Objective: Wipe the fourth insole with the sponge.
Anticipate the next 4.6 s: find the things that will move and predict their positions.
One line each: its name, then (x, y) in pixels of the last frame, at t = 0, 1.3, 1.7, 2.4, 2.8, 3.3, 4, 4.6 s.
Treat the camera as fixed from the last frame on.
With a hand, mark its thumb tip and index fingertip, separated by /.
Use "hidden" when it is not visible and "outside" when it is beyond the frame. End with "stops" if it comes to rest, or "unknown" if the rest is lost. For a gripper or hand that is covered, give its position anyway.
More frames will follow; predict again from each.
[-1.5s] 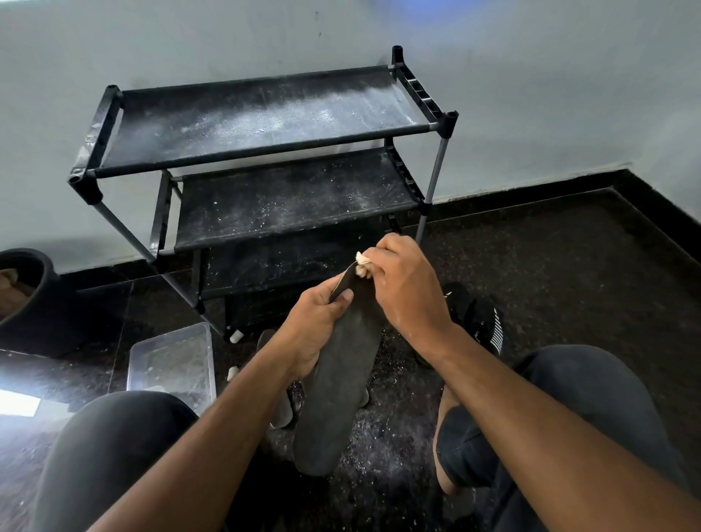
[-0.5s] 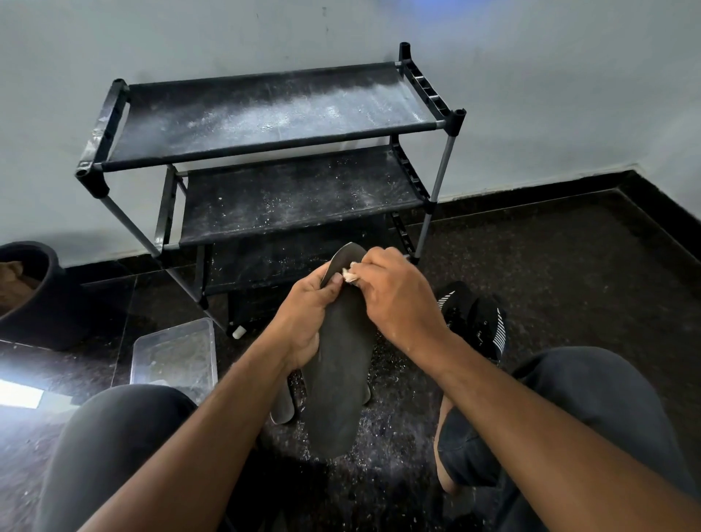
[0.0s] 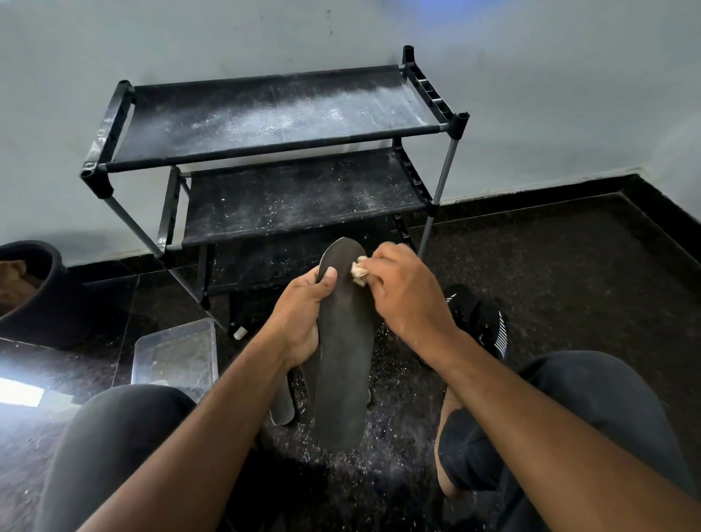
dark grey insole: (343, 343) (334, 335) (331, 328) (335, 303) (331, 297) (315, 290) (337, 306) (380, 341)
small beige sponge: (359, 271) (365, 266) (341, 293) (352, 281) (334, 289) (317, 324) (359, 303) (397, 331)
left hand: (336, 273)/(356, 271) (327, 267)/(346, 268) (313, 263)/(333, 261) (303, 252)/(348, 275) (300, 252)/(346, 274) (275, 252)/(333, 260) (305, 264)/(349, 285) (360, 308)/(369, 325)
right hand: (366, 269)/(364, 272) (370, 265)/(370, 260) (340, 293)/(341, 283) (356, 280)/(354, 277) (343, 289)/(334, 288) (319, 325)/(318, 323) (358, 290)/(355, 293) (391, 326)/(402, 328)

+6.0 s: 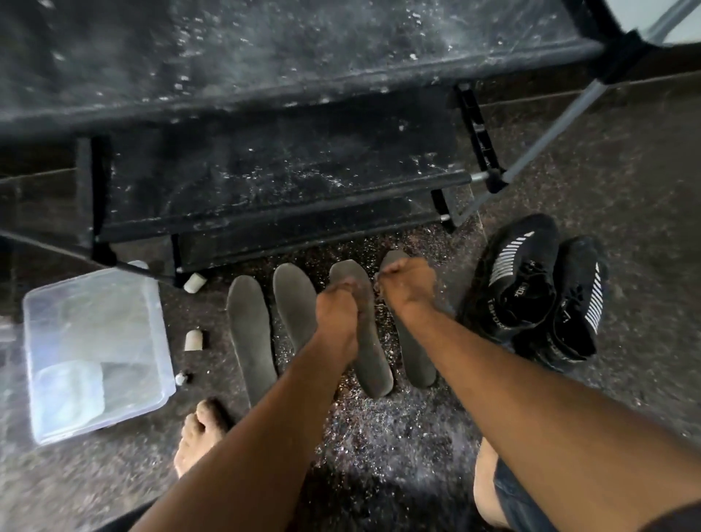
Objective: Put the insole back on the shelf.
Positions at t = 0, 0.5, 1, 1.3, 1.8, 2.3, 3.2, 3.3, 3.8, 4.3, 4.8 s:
dark grey insole: (297, 307) (297, 307) (297, 307) (297, 307) (297, 307) (297, 307) (297, 307) (297, 307) (297, 307) (300, 332) (285, 326)
small beige sponge: hidden (225, 325) (103, 375) (76, 396) (79, 402) (83, 407) (78, 405) stops
left hand: (352, 287)/(360, 285) (121, 348)/(119, 352) outside (18, 420)/(22, 419) (12, 406)/(36, 402) (27, 398)/(44, 387) (238, 296)/(252, 307) (253, 296)/(262, 306) (241, 346)/(239, 351) (244, 348)/(226, 346) (233, 333)/(219, 333)
right hand: (385, 278)/(385, 277) (205, 323)/(204, 330) (63, 384)/(70, 384) (40, 393)/(51, 398) (46, 397)/(68, 387) (50, 389)/(48, 397) (290, 292)/(281, 307) (301, 294)/(295, 304) (313, 324)/(320, 323) (315, 315)/(325, 311) (296, 311)/(302, 313)

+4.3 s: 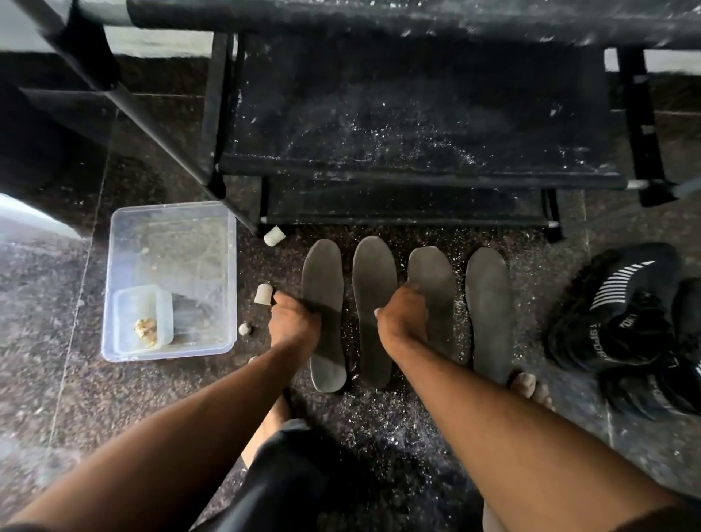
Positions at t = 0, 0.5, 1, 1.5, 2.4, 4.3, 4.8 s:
dark grey insole: (325, 315) (325, 296) (300, 314) (235, 11) outside hidden hidden
dark grey insole: (373, 310) (375, 301) (427, 318) (454, 42) outside hidden outside
dark grey insole: (435, 302) (435, 302) (435, 302) (435, 302) (435, 302) (434, 314) (456, 304)
left hand: (312, 313)/(294, 307) (314, 296)/(302, 292) (281, 303)/(263, 304) outside/(182, 3) outside (424, 320)/(396, 322) (440, 313)/(436, 309)
right hand: (390, 296)/(401, 295) (384, 289)/(396, 292) (446, 278)/(456, 284) (506, 37)/(511, 53) outside (487, 321)/(512, 320) (518, 307)/(519, 310)

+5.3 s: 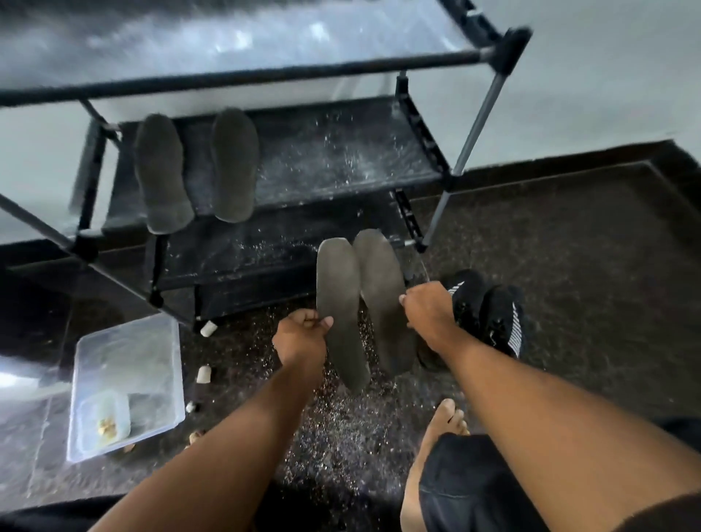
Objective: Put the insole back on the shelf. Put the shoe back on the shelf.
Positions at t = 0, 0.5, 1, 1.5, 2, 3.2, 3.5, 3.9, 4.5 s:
dark grey insole: (386, 301) (388, 216) (373, 169) (369, 163) stops
dark grey insole: (342, 313) (319, 237) (319, 173) (310, 167) (318, 158) stops
black shoe with white stripes: (464, 298) (464, 298) (464, 298) (464, 298) (464, 298) (464, 298) (464, 298) (459, 312) (482, 274)
black shoe with white stripes: (502, 321) (502, 321) (502, 321) (502, 321) (502, 321) (502, 321) (502, 321) (504, 328) (535, 295)
left hand: (331, 320)/(325, 320) (302, 243)/(297, 237) (305, 162)/(291, 161) (299, 155)/(283, 161) (320, 160)/(292, 158) (450, 282)/(454, 282) (464, 341)/(471, 322) (450, 354)/(462, 338) (485, 303)/(482, 309)
right hand: (405, 302)/(401, 295) (409, 208)/(408, 207) (394, 106)/(391, 138) (390, 146)/(398, 146) (387, 156)/(398, 174) (483, 284)/(486, 292) (492, 337)/(496, 340) (481, 372)/(485, 369) (522, 328)/(519, 331)

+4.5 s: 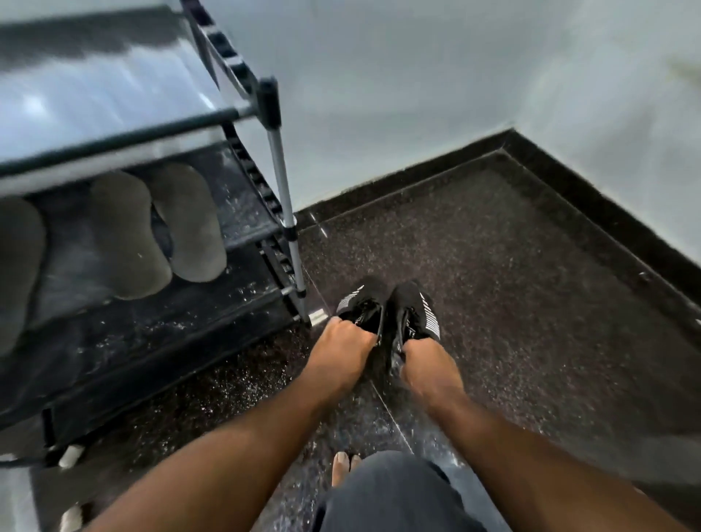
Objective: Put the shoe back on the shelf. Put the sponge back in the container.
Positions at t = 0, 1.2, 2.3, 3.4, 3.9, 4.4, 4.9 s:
black shoe with white stripes: (360, 310) outside outside outside hidden hidden hidden
black shoe with white stripes: (414, 318) hidden outside outside hidden hidden hidden
left hand: (365, 344)/(366, 349) outside outside outside outside outside (52, 522)/(61, 512)
right hand: (408, 358)/(407, 360) outside outside outside outside (48, 528)/(46, 524) (40, 483)/(31, 472)

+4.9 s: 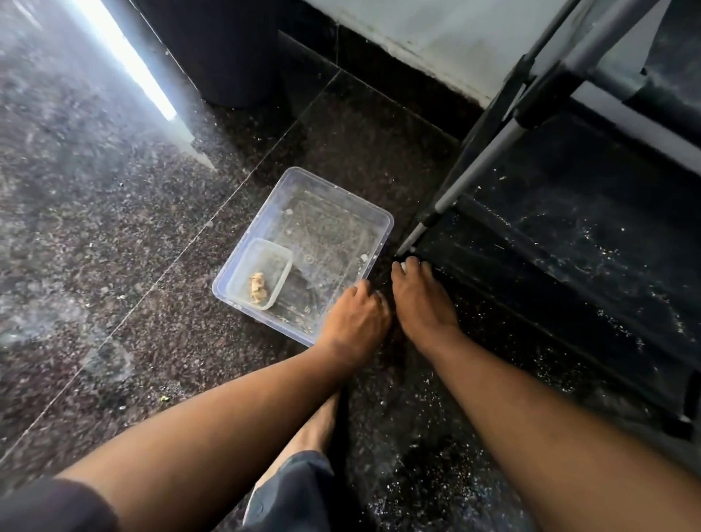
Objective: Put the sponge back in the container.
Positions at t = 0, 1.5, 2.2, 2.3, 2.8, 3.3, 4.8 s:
small white plastic cap: (403, 265) (309, 303) (304, 320) (304, 320) hidden hidden hidden
left hand: (382, 312)/(379, 304) (279, 309)/(286, 303) (289, 312)/(282, 296) (311, 320)/(297, 315) (352, 323)/(347, 314) (350, 333)/(348, 330) (288, 327)/(284, 328)
right hand: (409, 278)/(399, 254) (316, 310)/(309, 302) (310, 307)/(304, 301) (309, 312)/(306, 303) (366, 319)/(363, 317) (327, 369)/(333, 351) (316, 317)/(313, 321)

